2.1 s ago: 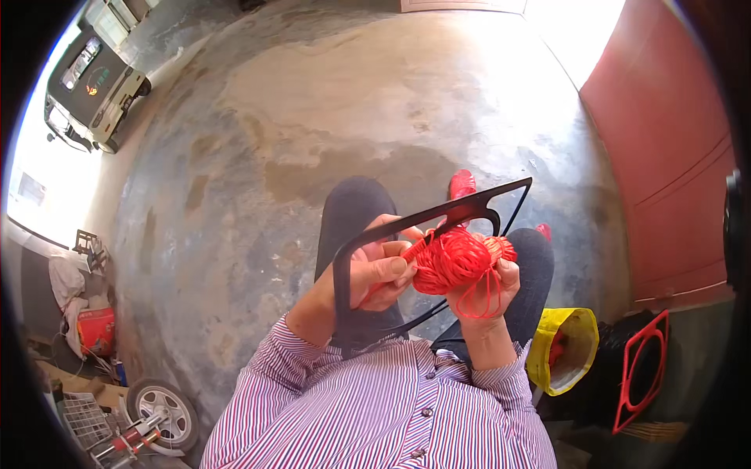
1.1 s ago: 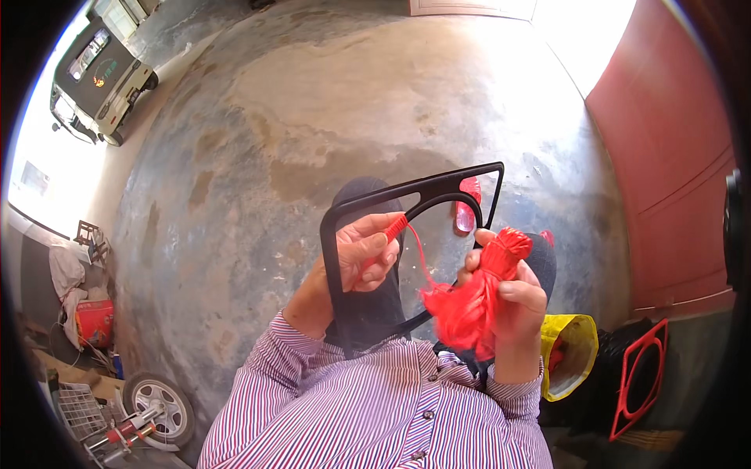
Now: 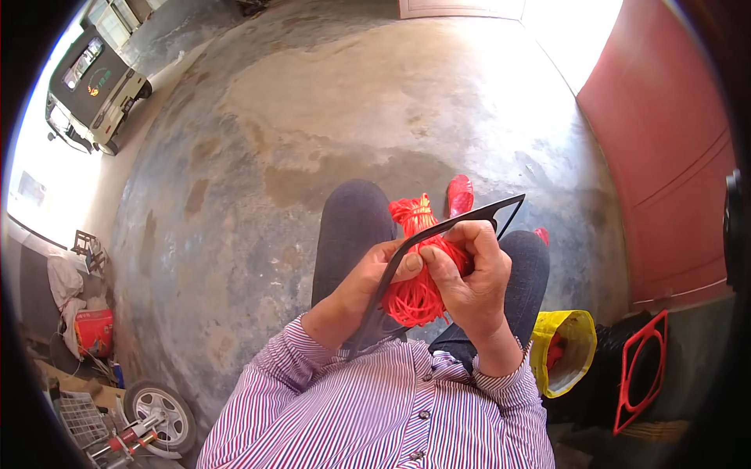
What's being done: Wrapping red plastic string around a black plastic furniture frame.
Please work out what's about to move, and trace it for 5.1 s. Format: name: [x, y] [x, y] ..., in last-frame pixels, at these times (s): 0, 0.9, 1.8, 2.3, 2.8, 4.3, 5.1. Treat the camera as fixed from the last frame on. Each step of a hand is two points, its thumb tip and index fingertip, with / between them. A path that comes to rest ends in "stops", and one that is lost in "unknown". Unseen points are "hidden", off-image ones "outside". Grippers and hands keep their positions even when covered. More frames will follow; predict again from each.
black plastic frame: [428, 260] [432, 267] [403, 250] [411, 250] [430, 262] [412, 258] [402, 251]
bundle of red plastic string: [419, 264] [469, 283] [485, 300] [420, 303] [412, 279] [467, 293] [473, 308]
left hand: [413, 255]/[437, 247] [362, 235]/[434, 255] [365, 239]/[391, 218] [345, 225]/[402, 225] [400, 267]/[430, 246] [365, 235]/[414, 229] [366, 244]/[390, 211]
right hand: [431, 254]/[450, 234] [495, 252]/[466, 242] [539, 262]/[495, 254] [435, 312]/[440, 242] [430, 270]/[439, 251] [507, 295]/[476, 276] [521, 299]/[490, 278]

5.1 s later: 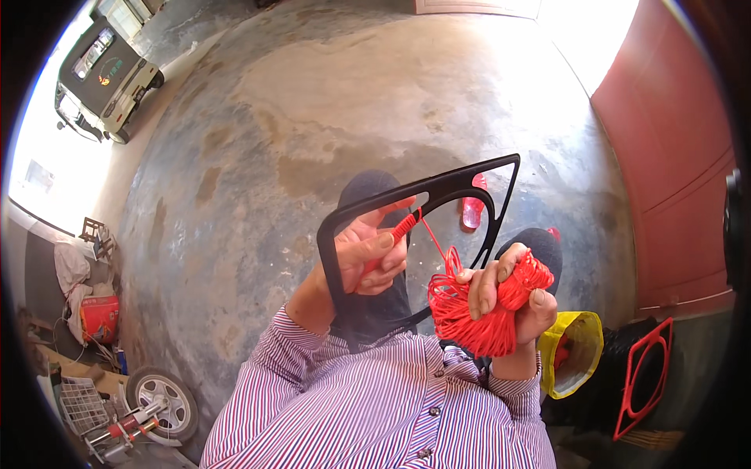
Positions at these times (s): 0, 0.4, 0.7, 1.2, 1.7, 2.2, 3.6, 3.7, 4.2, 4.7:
black plastic frame: [420, 242] [421, 242] [425, 245] [442, 251] [470, 276] [438, 252] [399, 229] [400, 229] [400, 235] [401, 236]
bundle of red plastic string: [489, 301] [503, 284] [533, 260] [437, 275] [442, 279] [484, 276] [495, 341] stops
left hand: [385, 232]/[410, 201] [384, 234]/[410, 209] [386, 234]/[412, 210] [385, 215]/[444, 225] [415, 267]/[454, 257] [367, 214]/[443, 231] [359, 186]/[378, 228] [359, 186]/[374, 229] [368, 191]/[378, 231] [368, 191]/[367, 237]
right hand: [537, 294]/[507, 271] [559, 256]/[536, 243] [567, 243]/[554, 229] [445, 269]/[462, 229] [489, 240]/[441, 232] [508, 253]/[483, 241] [525, 317]/[483, 327] stops

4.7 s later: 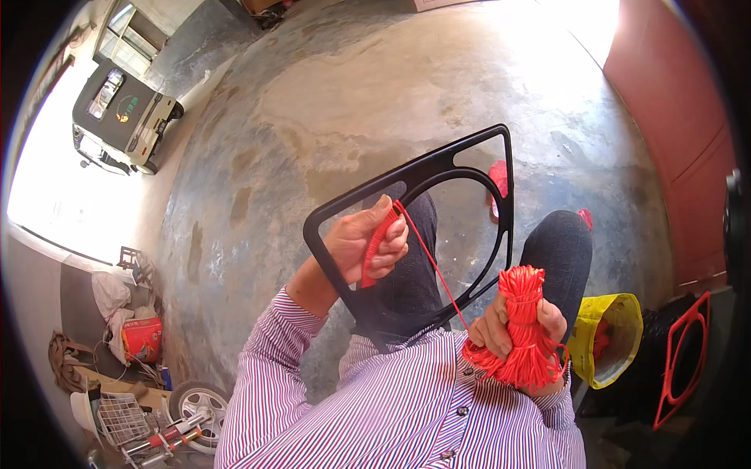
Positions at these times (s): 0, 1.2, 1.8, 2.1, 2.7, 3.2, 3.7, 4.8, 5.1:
black plastic frame: [418, 232] [422, 232] [421, 232] [434, 235] [461, 247] [498, 284] [465, 257] [411, 238] [422, 236]
bundle of red plastic string: [520, 332] [520, 334] [541, 317] [540, 278] [450, 265] [476, 249] [497, 264] [564, 316] [540, 279]
left hand: [381, 192]/[385, 236] [386, 191]/[417, 221] [377, 200]/[406, 206] [392, 221]/[417, 205] [438, 252]/[466, 236] [410, 233]/[476, 249] [405, 228]/[470, 244] [373, 226]/[393, 195] [384, 224]/[407, 204]
right hand: [550, 304]/[509, 317] [549, 305]/[509, 319] [570, 281]/[532, 295] [561, 240]/[534, 239] [493, 255]/[484, 233] [514, 214]/[474, 207] [537, 236]/[507, 230] [602, 264]/[560, 279] [569, 237]/[540, 240]

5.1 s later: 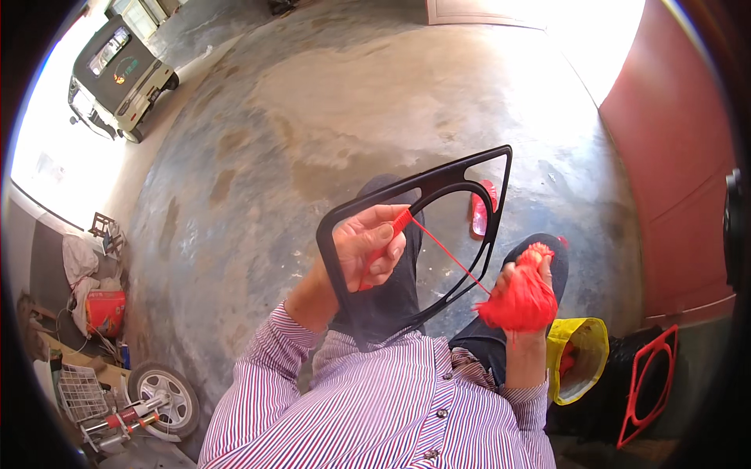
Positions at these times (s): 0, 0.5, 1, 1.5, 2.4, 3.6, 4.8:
black plastic frame: [418, 240] [444, 248] [455, 255] [494, 294] [437, 249] [461, 260] [471, 269]
bundle of red plastic string: [520, 293] [434, 275] [442, 264] [462, 263] [542, 304] [449, 265] [488, 269]
left hand: [384, 224]/[406, 208] [370, 207]/[441, 222] [438, 254]/[463, 246] [419, 253]/[463, 249] [407, 233]/[432, 216] [440, 243]/[467, 235] [414, 236]/[471, 257]
right hand: [550, 258]/[524, 258] [446, 285]/[461, 251] [477, 265]/[474, 254] [494, 232]/[459, 226] [585, 293]/[540, 266] [465, 269]/[481, 247] [521, 247]/[500, 230]

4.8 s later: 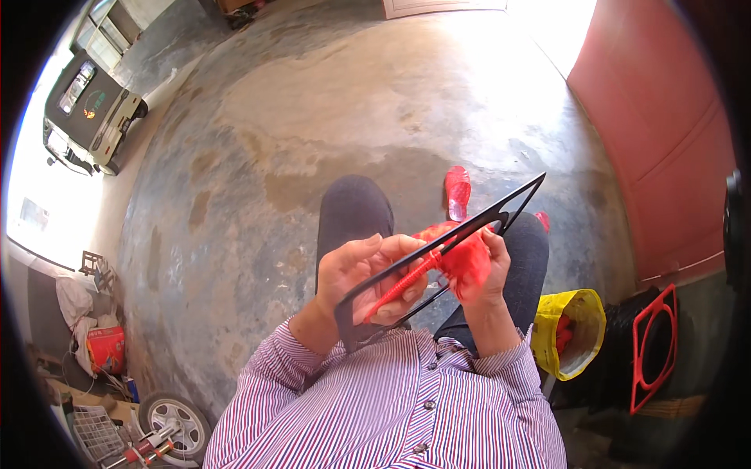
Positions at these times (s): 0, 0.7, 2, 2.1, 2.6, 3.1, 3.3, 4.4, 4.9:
black plastic frame: [434, 258] [391, 238] [427, 249] [441, 253] [458, 273] [417, 250] [407, 241] [406, 238] [421, 246]
bundle of red plastic string: [461, 254] [507, 295] [417, 260] [418, 274] [443, 244] [467, 272] [469, 277] [458, 274] [416, 266]
left hand: [371, 232]/[433, 245] [353, 227]/[377, 203] [410, 254]/[438, 232] [394, 263]/[437, 244] [383, 237]/[439, 242] [374, 234]/[422, 223] [382, 236]/[407, 208] [372, 223]/[400, 206] [383, 222]/[425, 216]
right hand: [493, 228]/[469, 214] [554, 265]/[519, 259] [460, 249]/[459, 233] [475, 242]/[448, 234] [479, 214]/[452, 205] [507, 248]/[476, 233] [516, 261]/[486, 232] [480, 280]/[466, 223] [420, 267]/[440, 232]

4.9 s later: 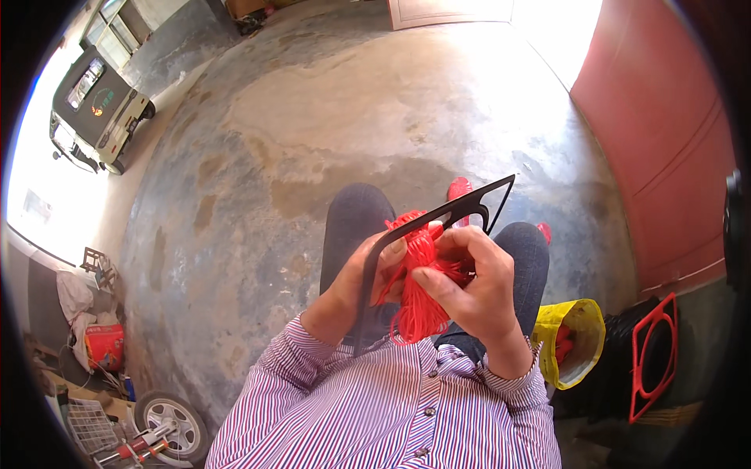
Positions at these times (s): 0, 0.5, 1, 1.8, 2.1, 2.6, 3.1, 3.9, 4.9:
black plastic frame: [425, 253] [425, 255] [434, 258] [446, 266] [426, 260] [400, 247] [394, 245] [429, 255] [439, 266]
bundle of red plastic string: [420, 272] [419, 263] [422, 274] [433, 229] [457, 254] [512, 285] [499, 283] [417, 269] [451, 257]
left hand: [390, 228]/[430, 225] [407, 254]/[434, 236] [417, 268]/[446, 245] [357, 232]/[449, 257] [362, 225]/[433, 236] [361, 231]/[397, 215] [359, 230]/[385, 208] [371, 224]/[431, 232] [359, 226]/[441, 250]
right hand: [424, 273]/[444, 239] [454, 263]/[456, 232] [470, 265]/[466, 248] [483, 223]/[452, 203] [486, 242]/[459, 223] [556, 255]/[525, 250] [531, 244]/[502, 250] [417, 268]/[445, 240] [487, 238]/[466, 234]

